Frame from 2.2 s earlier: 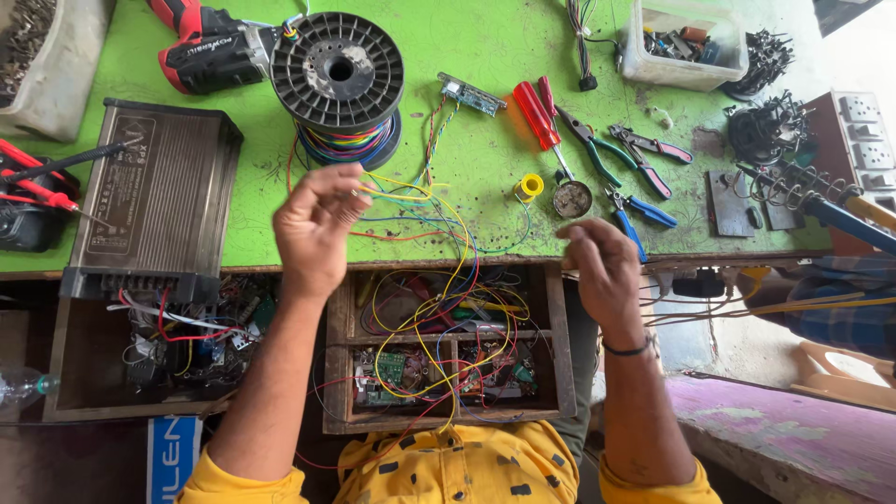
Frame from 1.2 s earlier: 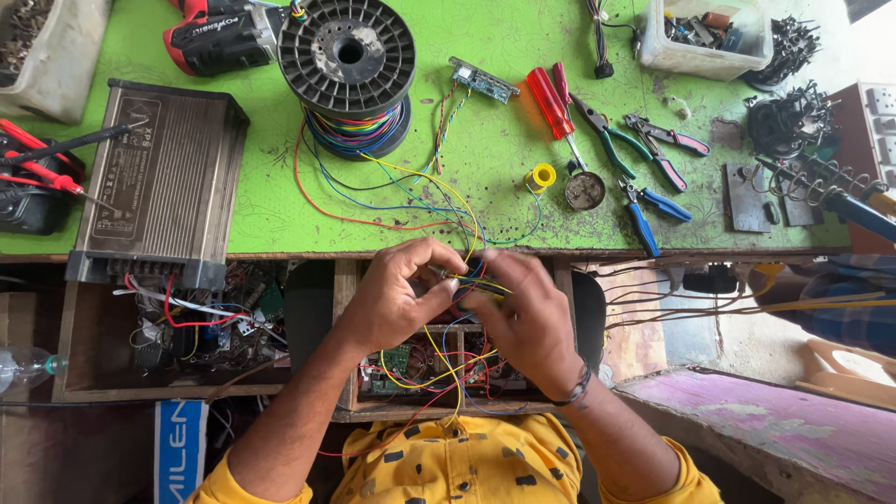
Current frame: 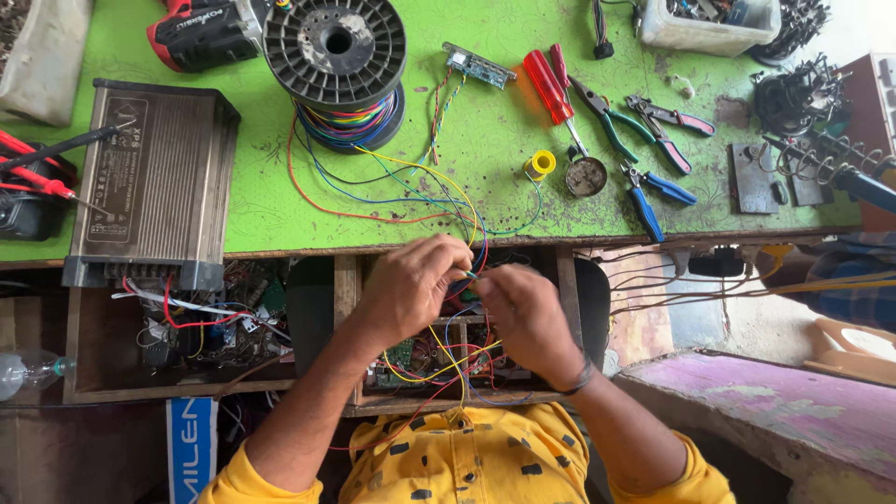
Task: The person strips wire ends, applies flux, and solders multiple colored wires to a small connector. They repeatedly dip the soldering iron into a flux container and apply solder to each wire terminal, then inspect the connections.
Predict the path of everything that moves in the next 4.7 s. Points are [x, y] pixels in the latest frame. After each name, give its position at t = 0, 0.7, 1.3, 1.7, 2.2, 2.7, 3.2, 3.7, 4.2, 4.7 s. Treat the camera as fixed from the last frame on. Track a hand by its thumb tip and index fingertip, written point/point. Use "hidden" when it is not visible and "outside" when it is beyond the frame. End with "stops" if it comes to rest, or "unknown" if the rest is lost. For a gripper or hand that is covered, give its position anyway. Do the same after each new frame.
potentiometer with yellow, green and blue leads: [466, 274] [485, 280] [485, 279] [484, 279] [485, 279] [475, 278] [461, 271] [455, 262] stops
left hand: [464, 275]/[462, 261] [480, 277]/[477, 264] [482, 284]/[481, 273] [485, 287]/[484, 274] [485, 284]/[480, 271] [481, 280]/[474, 272] [478, 283]/[474, 274] [471, 272]/[466, 265] [481, 266]/[475, 257] [476, 271]/[471, 264]
right hand: [485, 280]/[486, 296] [498, 273]/[501, 311] [497, 279]/[488, 295] [503, 276]/[496, 297] [500, 279]/[495, 304] [496, 279]/[489, 302] [483, 281]/[483, 296] [479, 282]/[481, 290] [489, 279]/[487, 294] [486, 278]/[482, 286]

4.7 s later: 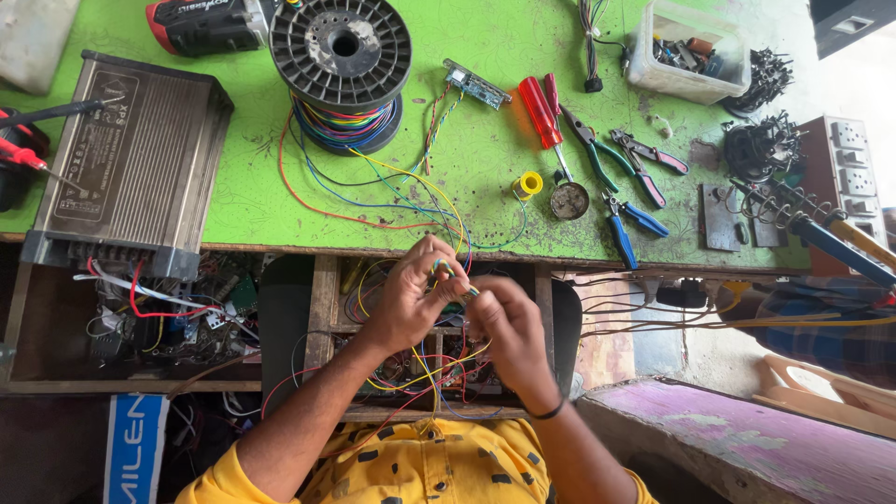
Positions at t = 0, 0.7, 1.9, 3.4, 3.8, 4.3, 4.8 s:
potentiometer with yellow, green and blue leads: [456, 279] [454, 280] [456, 280] [470, 266] [488, 244] [443, 191] [430, 165]
left hand: [470, 288]/[465, 281] [473, 292]/[468, 287] [478, 297]/[474, 294] [464, 212]/[469, 194] [473, 235]/[489, 212] [405, 206]/[403, 197] [368, 150]/[379, 141]
right hand: [479, 295]/[474, 302] [484, 297]/[476, 309] [490, 290]/[484, 311] [467, 356]/[467, 334] [529, 268]/[537, 228] [455, 175]/[472, 155] [463, 151]/[471, 128]

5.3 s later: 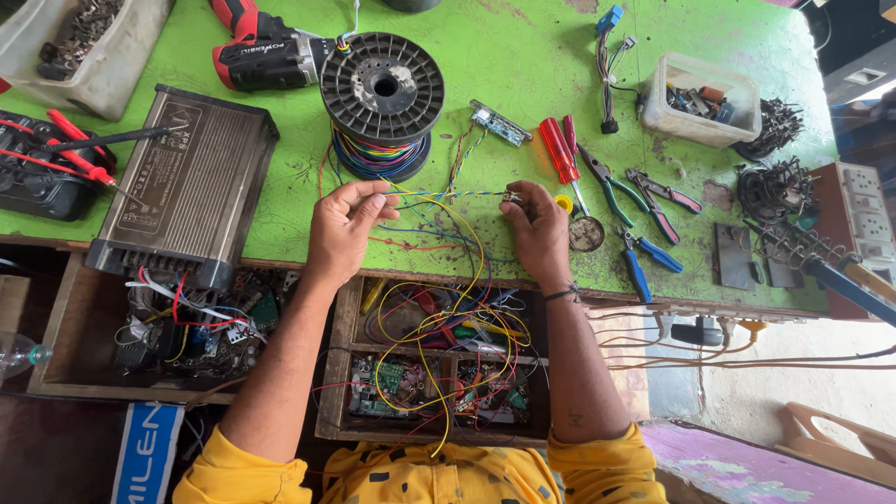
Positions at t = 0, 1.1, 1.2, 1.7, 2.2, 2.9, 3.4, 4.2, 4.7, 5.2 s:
potentiometer with yellow, green and blue leads: [455, 196] [442, 231] stops
bunch of long yellow, blue and green wires: [445, 325] [437, 347] [439, 354] [430, 361] [428, 348] [364, 356] [405, 386] [352, 392] [448, 375] [333, 402]
left hand: [397, 176]/[406, 165] [425, 346]/[414, 345] [414, 361]/[403, 356] [413, 357]/[405, 341] [382, 355]/[380, 342] [298, 321]/[300, 305] [364, 340]/[360, 340] [314, 375]/[317, 371] [343, 339]/[340, 342] [285, 337]/[290, 340]
right hand: [491, 188]/[503, 167] [567, 248]/[555, 252] [545, 313]/[542, 316] [488, 413]/[486, 383] [551, 366]/[533, 369] [419, 453]/[413, 431] [488, 436]/[487, 417] [517, 388]/[520, 371] [754, 451]/[741, 466] [555, 423]/[534, 397]

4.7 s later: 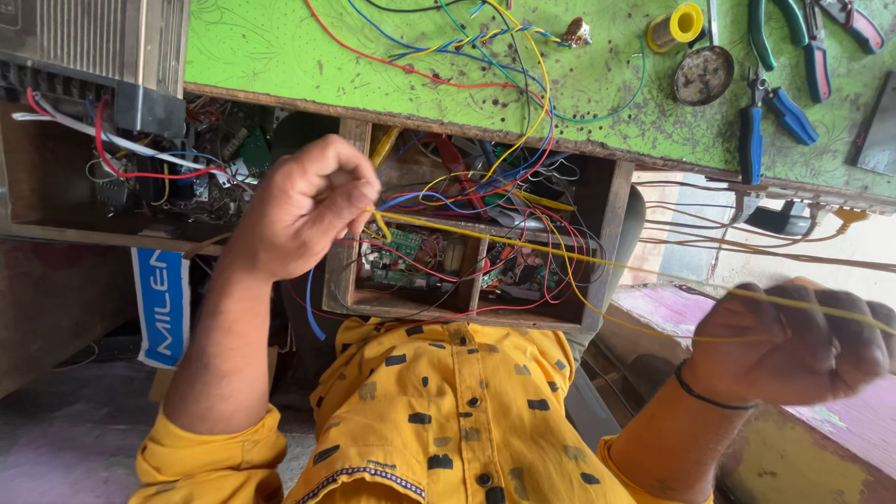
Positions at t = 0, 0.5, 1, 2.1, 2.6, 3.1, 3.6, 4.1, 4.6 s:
bunch of long yellow, blue and green wires: [518, 244] [378, 284] [313, 317] [428, 261] [486, 269] [490, 254] [504, 225] [393, 376] hidden
left hand: [376, 187]/[371, 190] [293, 178]/[300, 183] [246, 276]/[245, 264] [420, 244]/[413, 240] [473, 280]/[471, 275] [492, 273]/[493, 267] [486, 248]/[495, 236] outside unknown
right hand: [884, 358]/[867, 374] [651, 312]/[630, 279] [389, 223]/[378, 205] [451, 306]/[426, 282] [504, 268]/[511, 250] [508, 274]/[493, 250] [507, 249]/[510, 229] [728, 261]/[719, 204] [630, 196]/[637, 183]

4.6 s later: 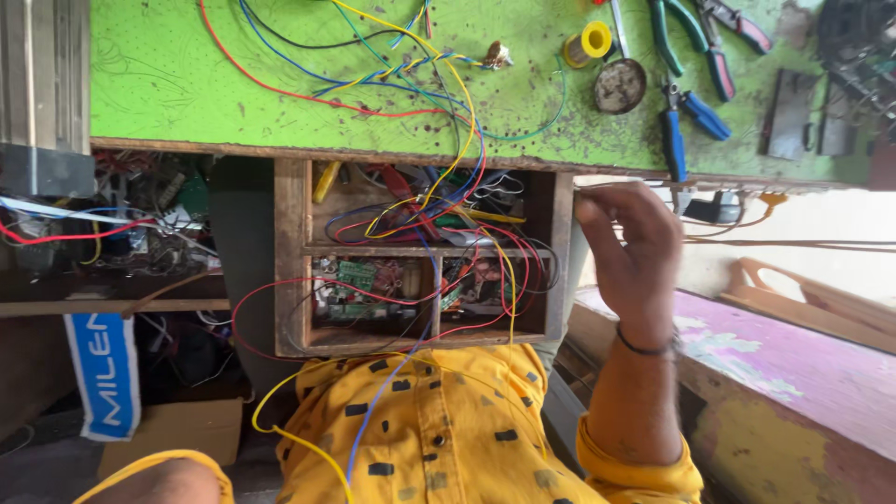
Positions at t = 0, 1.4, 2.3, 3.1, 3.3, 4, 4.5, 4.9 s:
bunch of long yellow, blue and green wires: hidden [320, 176] [348, 223] [436, 207] [409, 232] [425, 241] [435, 240] [427, 237]
right hand: [580, 202]/[585, 188] [437, 285]/[418, 273] [370, 265]/[370, 245] [561, 346]/[546, 347] [457, 273]/[444, 297] [436, 267]/[438, 240] [442, 259]/[441, 237] [438, 265]/[428, 240]

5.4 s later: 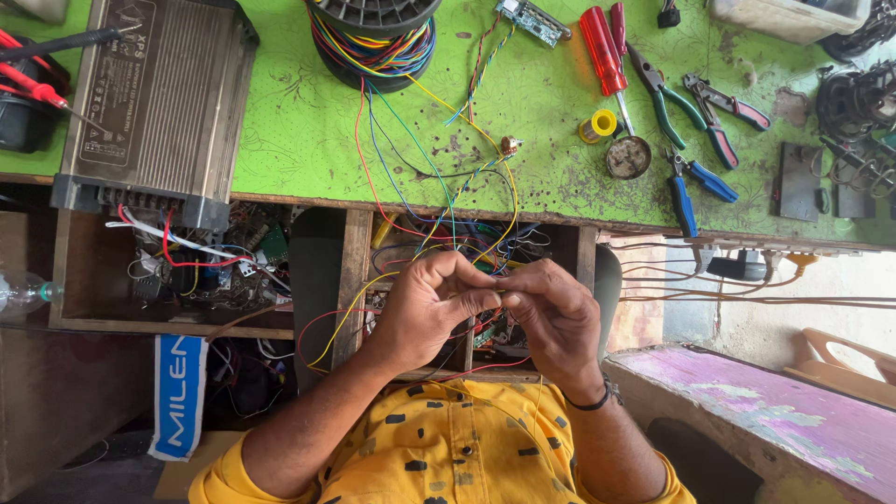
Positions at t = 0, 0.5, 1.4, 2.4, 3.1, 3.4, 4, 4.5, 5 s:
bunch of long yellow, blue and green wires: [500, 286] [553, 180] [496, 193] [445, 193] [478, 224] [478, 228] [396, 175] [445, 179] [435, 206]
blue-handled wire cutters: [693, 188] [693, 188] [693, 188] [677, 182] [488, 273] [486, 277] [625, 220] [666, 173] [658, 170]
left hand: [495, 299]/[492, 290] [476, 210]/[479, 194] [488, 210]/[492, 202] [437, 214]/[458, 201] [449, 262]/[481, 237] [445, 267]/[476, 242] [382, 213]/[401, 190] [455, 136]/[454, 122] [482, 148]/[480, 160]
right hand: [506, 295]/[503, 285] [678, 153]/[664, 151] [529, 168]/[523, 172] [652, 186]/[711, 140] [483, 302]/[480, 242] [482, 305]/[476, 251] [590, 235]/[608, 204] [625, 159]/[686, 125] [624, 158]/[683, 123]

